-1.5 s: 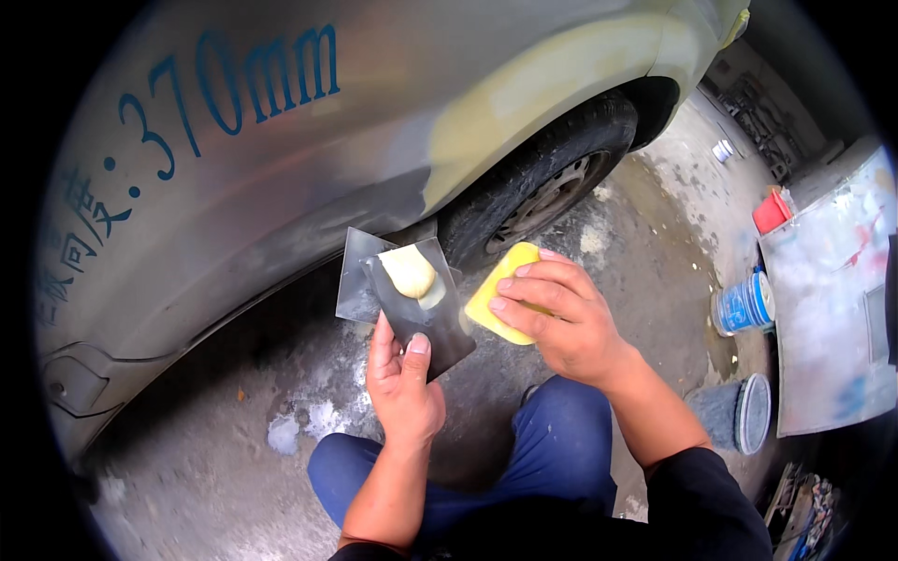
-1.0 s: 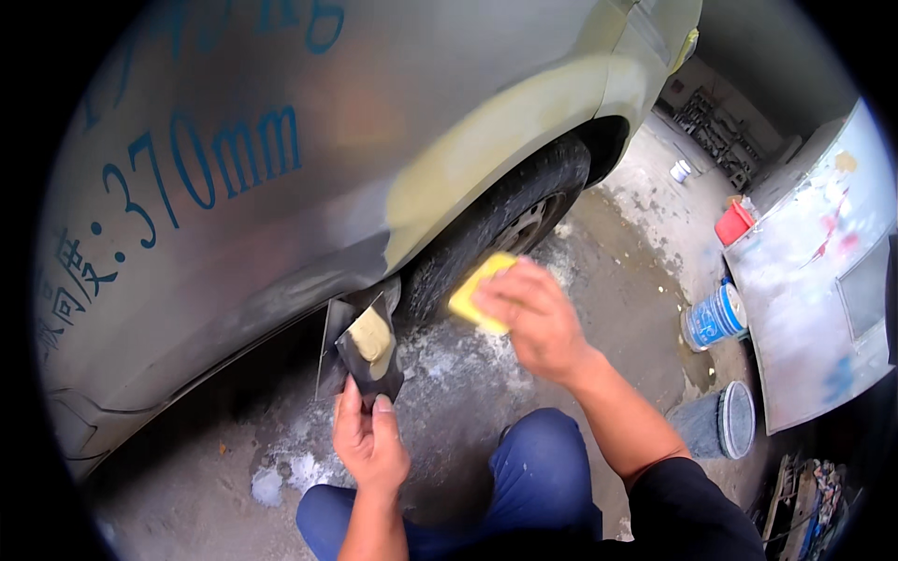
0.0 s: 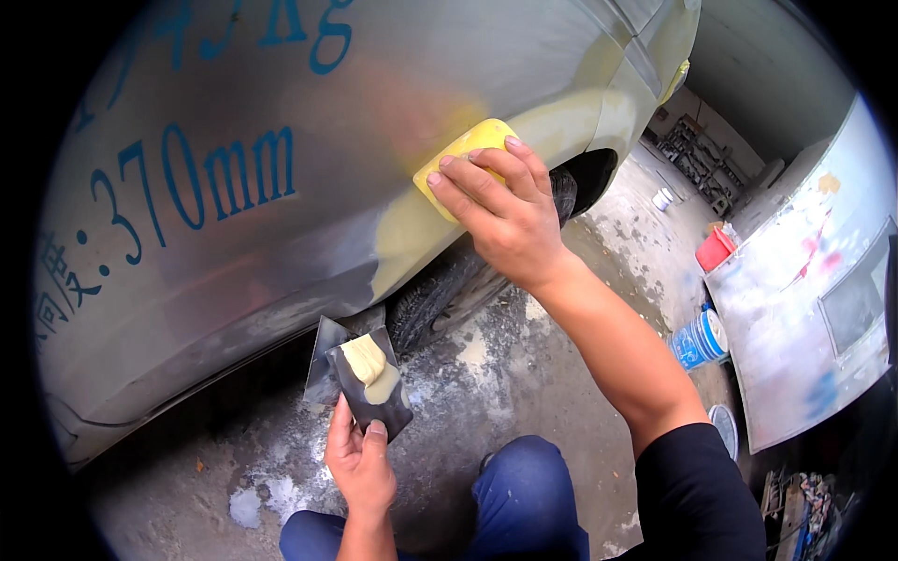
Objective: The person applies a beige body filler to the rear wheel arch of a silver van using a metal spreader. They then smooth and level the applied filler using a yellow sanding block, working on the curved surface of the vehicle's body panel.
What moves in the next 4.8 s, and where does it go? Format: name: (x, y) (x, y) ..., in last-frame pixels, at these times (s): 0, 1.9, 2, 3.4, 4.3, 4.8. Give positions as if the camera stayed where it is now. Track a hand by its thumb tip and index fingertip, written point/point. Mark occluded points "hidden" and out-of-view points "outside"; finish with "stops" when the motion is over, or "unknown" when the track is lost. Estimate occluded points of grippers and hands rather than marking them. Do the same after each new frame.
yellow plastic spreader: (466, 167) (499, 152) (500, 152) (495, 181) (486, 362) (470, 411)
metal spreader plates with filler: (359, 373) (362, 366) (362, 366) (363, 362) (389, 380) (374, 379)
left hand: (377, 430)/(349, 382) (376, 419)/(350, 372) (377, 419)/(350, 373) (375, 417)/(350, 371) (393, 411)/(370, 374) (381, 410)/(359, 375)
right hand: (464, 205)/(445, 181) (496, 182)/(478, 156) (497, 181)/(479, 156) (490, 214)/(475, 190) (495, 381)/(488, 341) (465, 425)/(448, 402)

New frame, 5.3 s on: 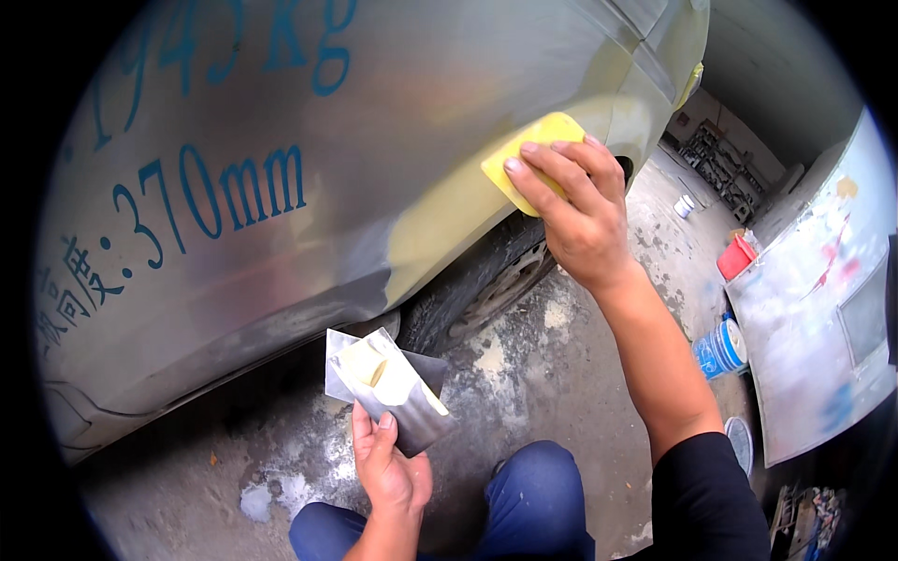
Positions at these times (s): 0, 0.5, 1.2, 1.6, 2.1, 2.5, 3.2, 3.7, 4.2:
yellow plastic spreader: (535, 163) (489, 183) (539, 188) (516, 170) (562, 207) (481, 261) (473, 357) (487, 359) (501, 337)
left hand: (389, 416)/(368, 379) (383, 412)/(363, 378) (385, 410)/(364, 376) (391, 411)/(370, 375) (387, 411)/(368, 376) (373, 417)/(347, 382) (393, 417)/(367, 379) (407, 415)/(377, 377) (402, 423)/(373, 383)
right hand: (541, 195)/(516, 169) (488, 217)/(469, 191) (538, 223)/(518, 193) (521, 203)/(499, 179) (569, 229)/(559, 200) (481, 285)/(472, 250) (490, 382)/(467, 366) (499, 392)/(477, 378) (517, 358)/(496, 344)

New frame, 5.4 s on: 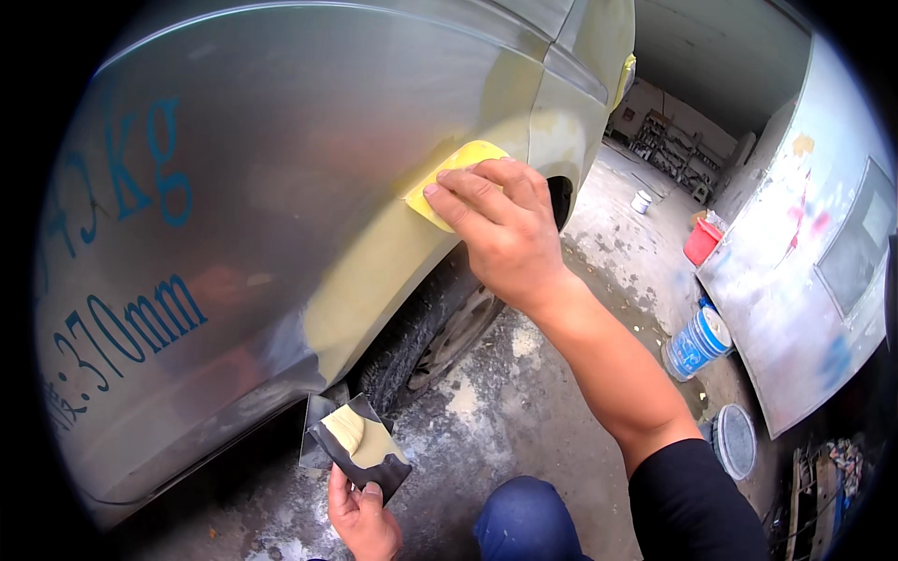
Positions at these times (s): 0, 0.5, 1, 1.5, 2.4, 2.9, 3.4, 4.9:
yellow plastic spreader: (457, 184) (456, 208) (488, 286) (447, 437) (481, 182) (442, 203) (471, 254) (414, 323)
metal spreader plates with filler: (356, 443) (358, 440) (367, 442) (374, 448) (384, 453) (378, 449) (377, 447) (353, 457)
left hand: (373, 489)/(343, 447) (375, 485)/(345, 444) (377, 487)/(351, 438) (385, 486)/(359, 447) (389, 493)/(364, 450) (384, 490)/(359, 448) (382, 488)/(358, 446) (363, 497)/(334, 452)
right hand: (462, 217)/(437, 193) (465, 244)/(441, 217) (500, 312)/(482, 287) (456, 453)/(446, 420) (491, 215)/(467, 192) (449, 242)/(423, 217) (476, 292)/(457, 268) (426, 353)/(412, 318)

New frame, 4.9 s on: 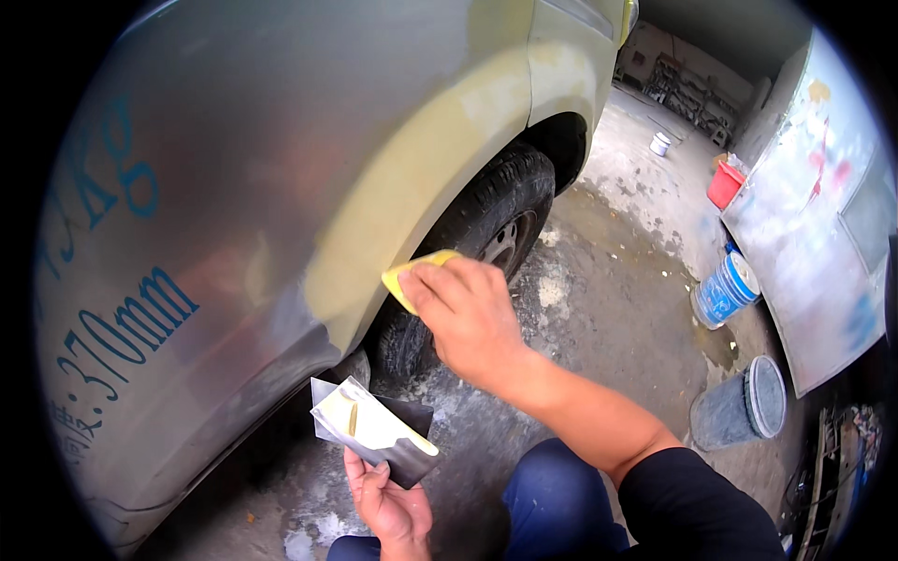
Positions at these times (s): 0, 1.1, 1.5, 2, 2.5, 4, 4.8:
yellow plastic spreader: (420, 279) (496, 371) (544, 46) (501, 2) (487, 36) (496, 61) (549, 226)
metal spreader plates with filler: (372, 428) (355, 409) (418, 451) (429, 470) (425, 471) (430, 467) (398, 416)
left hand: (383, 470)/(353, 425) (393, 463)/(342, 423) (421, 485)/(398, 454) (429, 498)/(408, 474) (427, 497)/(414, 469) (428, 495)/(418, 468) (415, 466)/(381, 411)
right hand: (436, 311)/(416, 274) (517, 390)/(494, 382) (567, 74)/(552, 43) (527, 24)/outside (512, 66)/(484, 38) (502, 100)/(477, 77) (550, 248)/(542, 209)

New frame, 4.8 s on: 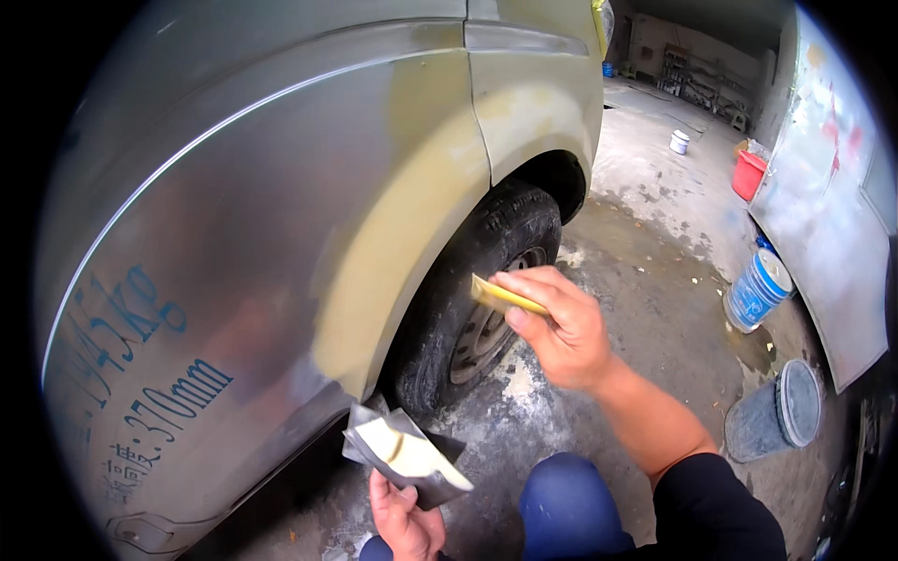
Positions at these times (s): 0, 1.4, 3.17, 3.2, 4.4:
yellow plastic spreader: (508, 296) (450, 63) (431, 279) (432, 286) (478, 393)
metal spreader plates with filler: (404, 452) (402, 450) (402, 449) (402, 448) (367, 425)
left hand: (416, 493)/(391, 447) (415, 492)/(383, 440) (410, 486)/(383, 442) (410, 485)/(382, 442) (392, 467)/(349, 432)
right hand: (512, 315)/(499, 281) (481, 79)/(455, 55) (442, 304)/(429, 277) (446, 311)/(432, 284) (503, 406)/(482, 392)

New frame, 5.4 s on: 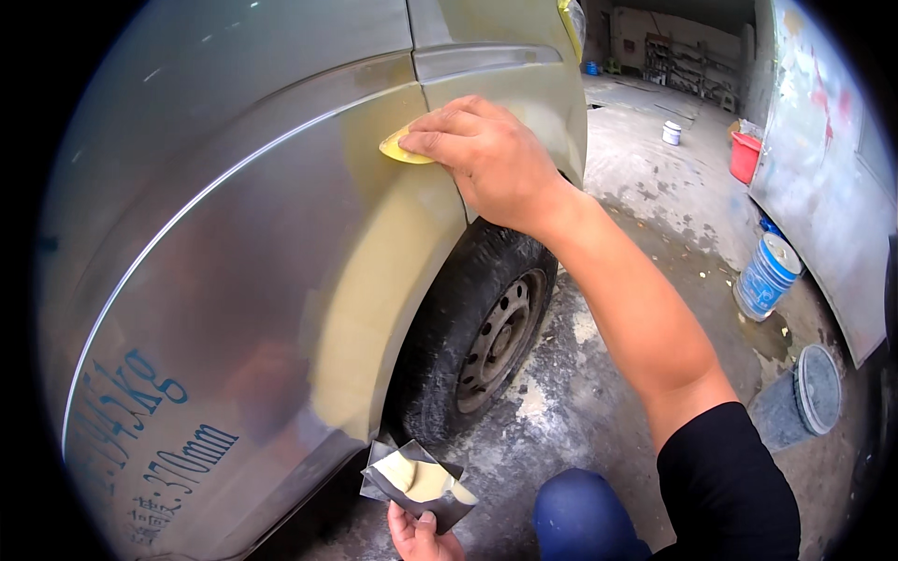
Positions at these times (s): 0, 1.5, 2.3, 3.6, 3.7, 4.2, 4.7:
yellow plastic spreader: (408, 146) (419, 173) (388, 126) (498, 443) (498, 442) (453, 87) (392, 166)
metal spreader plates with filler: (417, 482) (422, 483) (425, 489) (392, 431) (389, 431) (408, 476) (414, 468)
left hand: (429, 518)/(399, 486) (434, 520)/(404, 486) (438, 525)/(408, 490) (408, 478)/(370, 429) (405, 480)/(366, 431) (425, 518)/(386, 471) (428, 508)/(393, 461)
right hand: (451, 153)/(412, 144) (453, 175)/(421, 168) (432, 126)/(394, 120) (504, 459)/(483, 436) (509, 450)/(487, 433) (476, 100)/(456, 80) (429, 172)/(396, 164)

